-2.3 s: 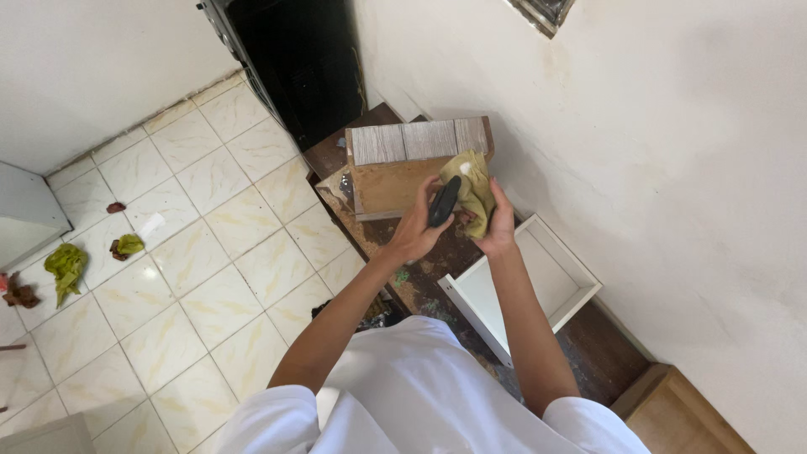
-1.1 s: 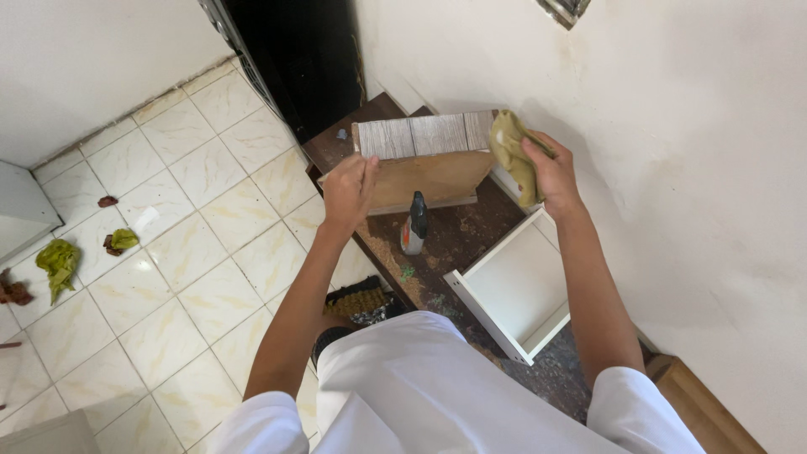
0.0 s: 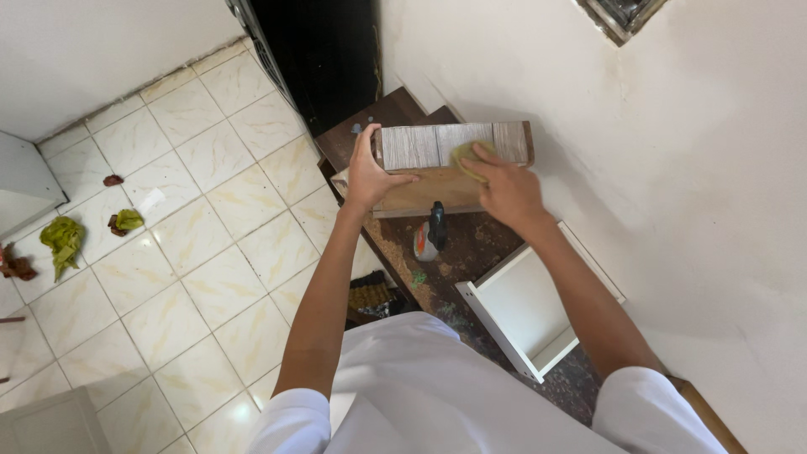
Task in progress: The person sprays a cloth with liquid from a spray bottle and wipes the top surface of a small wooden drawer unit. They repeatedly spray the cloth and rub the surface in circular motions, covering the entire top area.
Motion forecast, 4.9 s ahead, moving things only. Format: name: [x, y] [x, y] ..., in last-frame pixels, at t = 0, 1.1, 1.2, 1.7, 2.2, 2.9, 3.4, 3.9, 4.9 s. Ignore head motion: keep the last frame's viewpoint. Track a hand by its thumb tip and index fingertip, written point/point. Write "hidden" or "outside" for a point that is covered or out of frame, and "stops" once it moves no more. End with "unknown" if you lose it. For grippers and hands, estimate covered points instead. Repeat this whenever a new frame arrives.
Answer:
yellow-green wiping cloth: [470, 158] [443, 158] [451, 137] [445, 136] [434, 130] [410, 138] [429, 137] [444, 132] [484, 138]
wooden drawer with grey grain side: [444, 166] [439, 163] [438, 164] [429, 161] [424, 155] [434, 150] [433, 154] [438, 158] [451, 163]
left hand: [419, 182]/[380, 127] [414, 186]/[382, 129] [412, 185]/[383, 130] [400, 181]/[379, 129] [400, 181]/[380, 130] [402, 177]/[383, 127] [402, 177]/[380, 125] [416, 168]/[378, 125] [417, 169]/[383, 129]
right hand: [489, 185]/[466, 167] [457, 184]/[436, 163] [453, 154]/[440, 133] [446, 157]/[440, 137] [437, 156]/[425, 131] [413, 168]/[399, 145] [431, 161]/[418, 140] [446, 160]/[435, 138] [489, 164]/[473, 144]

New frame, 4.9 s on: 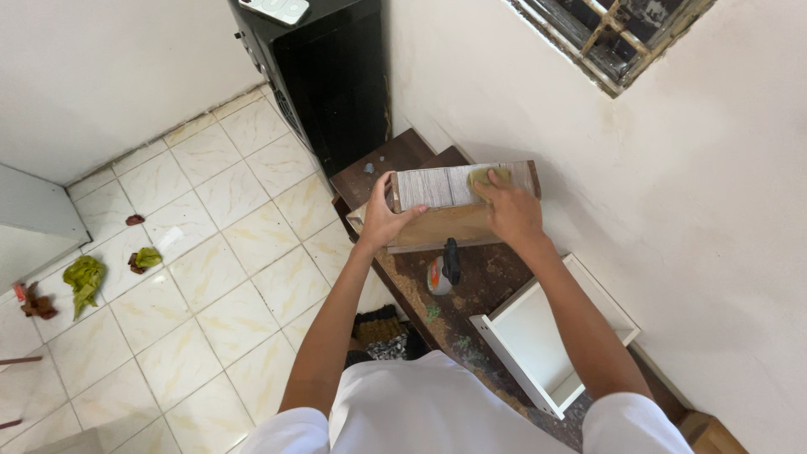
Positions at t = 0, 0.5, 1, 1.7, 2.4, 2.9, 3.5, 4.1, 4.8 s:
yellow-green wiping cloth: [487, 180] [487, 188] [487, 190] [513, 179] [486, 175] [465, 178] [432, 195] [437, 199] [428, 173]
left hand: [424, 210]/[392, 173] [426, 210]/[396, 172] [426, 210]/[394, 172] [424, 210]/[389, 172] [427, 210]/[394, 173] [426, 213]/[390, 175] [421, 220]/[394, 175] [412, 223]/[394, 171] [413, 221]/[395, 169]
right hand: [493, 204]/[476, 186] [501, 215]/[479, 197] [503, 218]/[480, 200] [512, 195]/[498, 180] [494, 198]/[476, 182] [471, 203]/[452, 182] [450, 219]/[427, 203] [460, 221]/[431, 209] [439, 195]/[421, 181]

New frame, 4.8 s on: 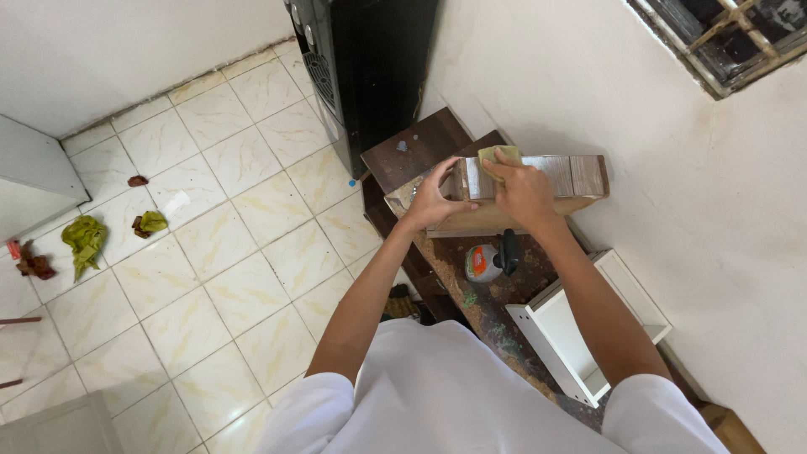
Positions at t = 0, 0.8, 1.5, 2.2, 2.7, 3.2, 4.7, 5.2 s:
yellow-green wiping cloth: [497, 158] [512, 181] [506, 158] [524, 185] [545, 177] [548, 184] [583, 186] [582, 181]
wooden drawer with grey grain side: [514, 192] [513, 189] [516, 184] [516, 185] [522, 185] [523, 189] [531, 195] [531, 195]
left hand: [483, 208]/[462, 151] [476, 206]/[459, 151] [473, 203]/[459, 152] [474, 205]/[460, 151] [481, 203]/[461, 149] [486, 201]/[458, 147] [507, 203]/[463, 150] [508, 204]/[462, 151]
right hand: [507, 182]/[487, 166] [526, 210]/[505, 189] [510, 187]/[495, 165] [538, 217]/[516, 197] [552, 212]/[538, 186] [567, 217]/[541, 195] [589, 220]/[570, 196] [584, 209]/[566, 190]

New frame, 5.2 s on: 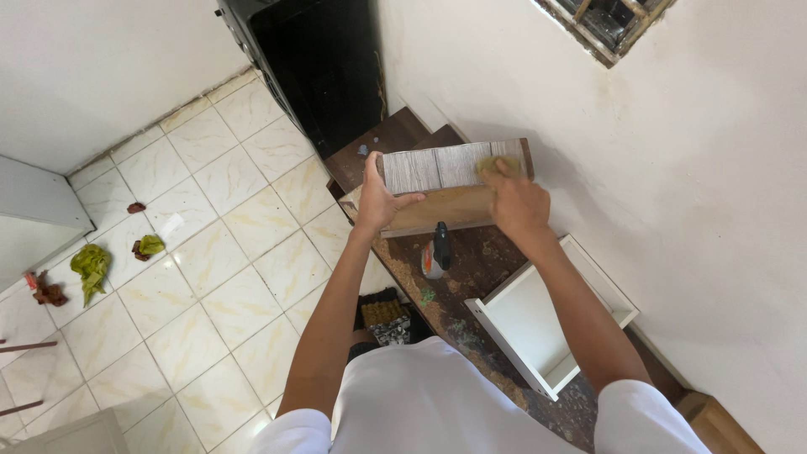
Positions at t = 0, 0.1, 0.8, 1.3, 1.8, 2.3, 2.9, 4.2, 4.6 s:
yellow-green wiping cloth: [496, 166] [501, 149] [453, 151] [424, 154] [413, 152] [417, 150] [410, 168] [439, 152] [438, 180]
left hand: [424, 196]/[376, 148] [425, 196]/[377, 148] [426, 197]/[378, 146] [424, 195]/[371, 142] [421, 198]/[371, 141] [408, 204]/[384, 145] stops
right hand: [501, 194]/[482, 177] [496, 175]/[487, 151] [456, 177]/[439, 157] [425, 187]/[415, 162] [421, 188]/[403, 164] [426, 176]/[404, 156] [418, 198]/[399, 180] [445, 180]/[426, 156] [461, 208]/[431, 190]

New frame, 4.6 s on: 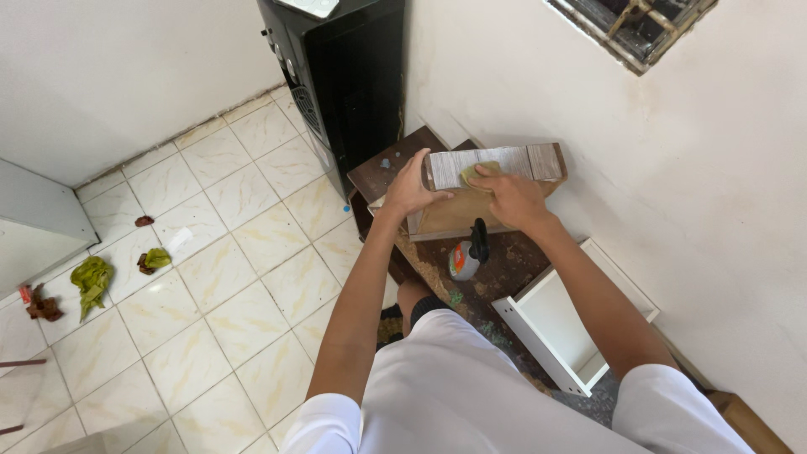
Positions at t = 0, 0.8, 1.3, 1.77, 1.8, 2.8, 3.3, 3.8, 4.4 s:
yellow-green wiping cloth: [479, 173] [478, 142] [491, 143] [515, 154] [516, 150] [487, 167] [492, 165] [503, 168] [533, 158]
right hand: [501, 200]/[472, 183] [488, 167]/[462, 150] [496, 162]/[478, 145] [520, 177]/[500, 157] [521, 169]/[504, 150] [503, 191]/[477, 174] [506, 191]/[483, 170] [519, 188]/[499, 172] [544, 183]/[525, 164]

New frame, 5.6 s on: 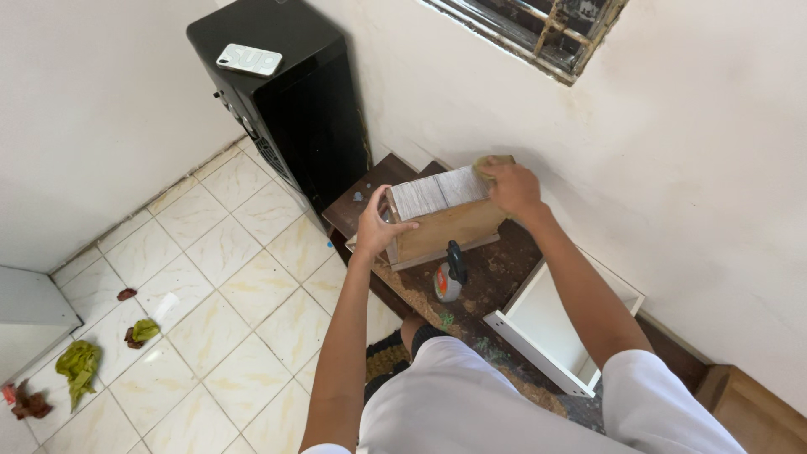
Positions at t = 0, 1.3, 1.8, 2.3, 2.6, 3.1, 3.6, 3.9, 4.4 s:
spray bottle with black trigger: [449, 275] [449, 275] [449, 275] [449, 275] [449, 275] [449, 275] [449, 275] [460, 268] [467, 258]
yellow-green wiping cloth: [492, 165] [479, 190] [479, 190] [469, 196] [492, 161] [502, 207] [516, 209] [507, 218] [516, 226]
left hand: [418, 227]/[392, 187] [419, 229]/[391, 186] [418, 228]/[391, 186] [418, 228]/[391, 187] [419, 229]/[392, 187] [414, 232]/[377, 193] [435, 283]/[411, 252] [473, 281]/[444, 232] [488, 255]/[467, 225]
right hand: [498, 187]/[478, 169] [502, 208]/[478, 195] [498, 208]/[474, 196] [496, 218]/[468, 205] [496, 184]/[474, 164] [499, 213]/[489, 193] [519, 205]/[516, 193] [523, 211]/[513, 204] [535, 221]/[525, 212]

